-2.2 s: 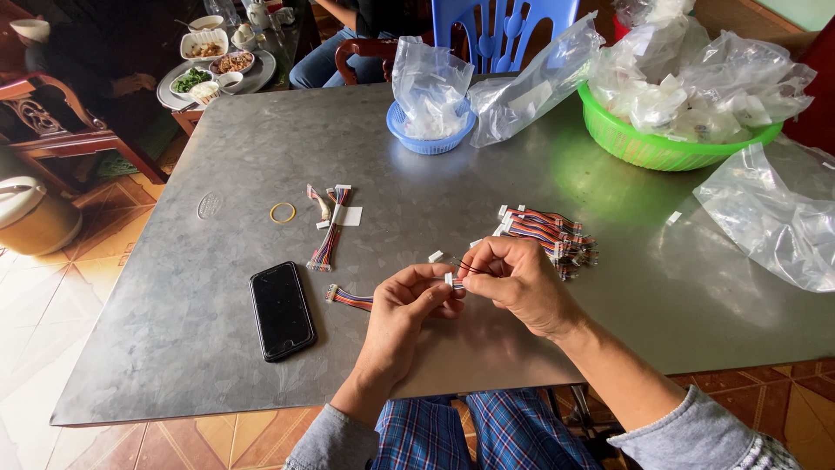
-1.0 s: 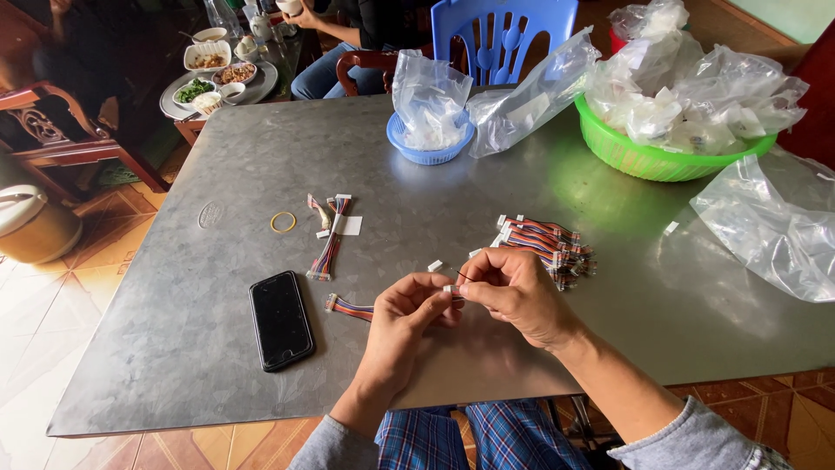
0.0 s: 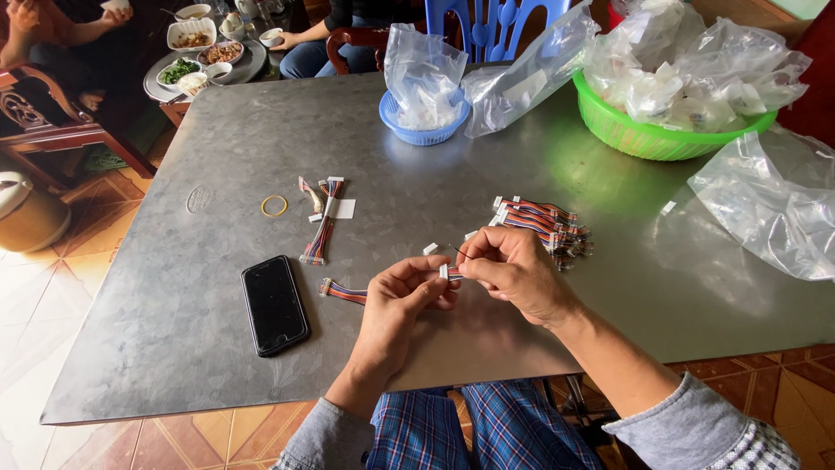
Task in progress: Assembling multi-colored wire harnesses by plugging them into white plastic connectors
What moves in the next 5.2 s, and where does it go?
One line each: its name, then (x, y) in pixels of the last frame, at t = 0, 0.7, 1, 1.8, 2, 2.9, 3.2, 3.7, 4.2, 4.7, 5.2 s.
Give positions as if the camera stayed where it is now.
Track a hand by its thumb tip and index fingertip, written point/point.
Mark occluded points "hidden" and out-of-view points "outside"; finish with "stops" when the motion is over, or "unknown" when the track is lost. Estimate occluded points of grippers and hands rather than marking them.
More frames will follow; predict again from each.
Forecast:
multi-colored wire harness with white connectors: (455, 273) (456, 274) (454, 274) (453, 274) (453, 275) (470, 275) (497, 231) stops
multi-colored wire harness: (344, 291) (344, 291) (344, 291) (344, 291) (344, 291) (344, 291) (344, 291) (344, 291) (375, 274) (455, 264) (451, 260)
left hand: (445, 281)/(448, 260) (444, 284)/(449, 264) (445, 282)/(448, 264) (443, 275)/(450, 264) (445, 275)/(452, 263) (435, 274)/(443, 262) (471, 293)/(457, 303) (346, 301)/(369, 261) (358, 297)/(361, 291) (446, 285)/(454, 286) (442, 289)/(451, 286)
right hand: (460, 272)/(470, 271) (453, 275)/(459, 271) (452, 270)/(458, 268) (464, 274)/(469, 274) (463, 276)/(469, 276) (453, 278)/(466, 288) (498, 230)/(506, 229) (462, 288)/(475, 269) (461, 289)/(479, 263) (449, 282)/(454, 266) (450, 249)/(462, 269)

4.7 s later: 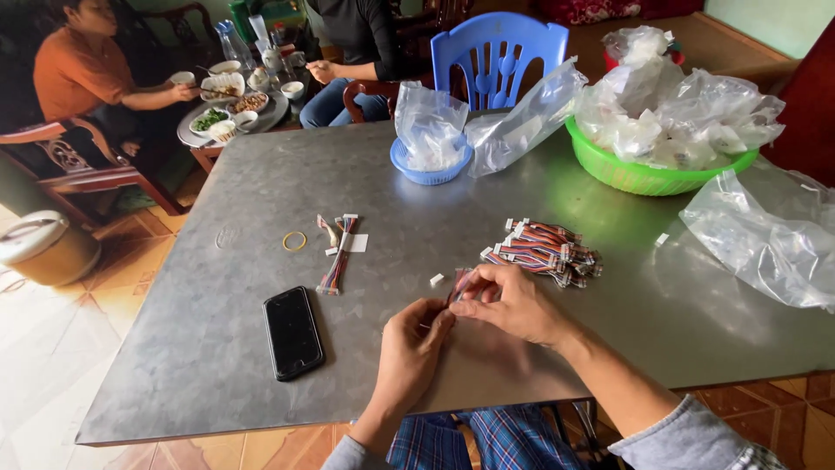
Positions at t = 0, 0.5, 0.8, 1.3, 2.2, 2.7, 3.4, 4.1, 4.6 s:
multi-colored wire harness: (455, 292) (451, 288) (450, 285) (452, 300) (458, 291) (439, 284) (471, 278) (451, 311) (470, 274)
left hand: (450, 313)/(458, 314) (446, 317)/(454, 314) (450, 316)/(457, 316) (456, 329)/(457, 336) (458, 317)/(457, 330) (448, 308)/(447, 315) (459, 328)/(438, 283) (433, 299)/(432, 305) (433, 317)/(433, 311)
right hand: (453, 310)/(457, 295) (453, 279)/(464, 298) (447, 305)/(448, 305) (447, 301)/(459, 305) (452, 284)/(466, 291) (447, 292)/(446, 287) (458, 277)/(458, 285) (439, 315)/(447, 316) (462, 287)/(463, 284)

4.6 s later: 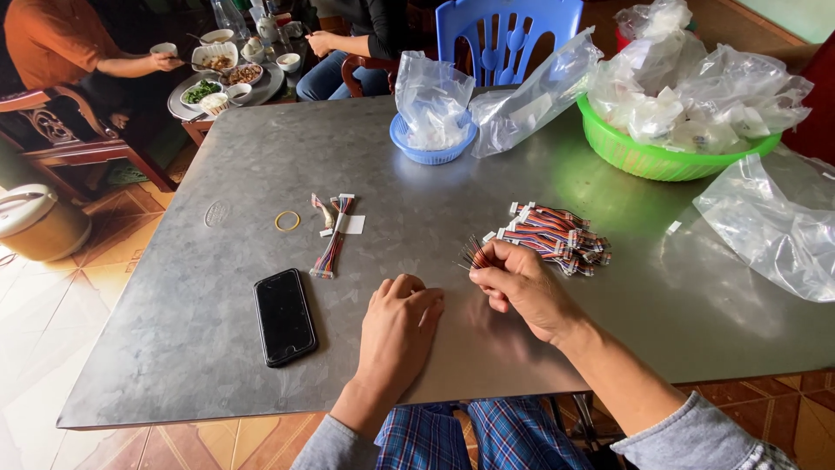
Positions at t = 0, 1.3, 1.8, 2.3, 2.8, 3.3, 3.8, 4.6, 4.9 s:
multi-colored wire harness: (483, 261) (474, 278) (473, 281) (466, 278) (472, 274) (470, 280) stops
left hand: (438, 305)/(439, 299) (443, 288)/(446, 266) (451, 293)/(449, 273) (450, 289)/(446, 277) (453, 287)/(452, 284) (451, 297)/(452, 273) stops
right hand: (470, 274)/(471, 271) (464, 293)/(470, 289) (461, 297)/(468, 292) (456, 291)/(462, 291) (458, 288)/(464, 284) (471, 295)/(474, 291) (472, 295)/(475, 292) (463, 297)/(470, 293) (462, 298)/(471, 295)

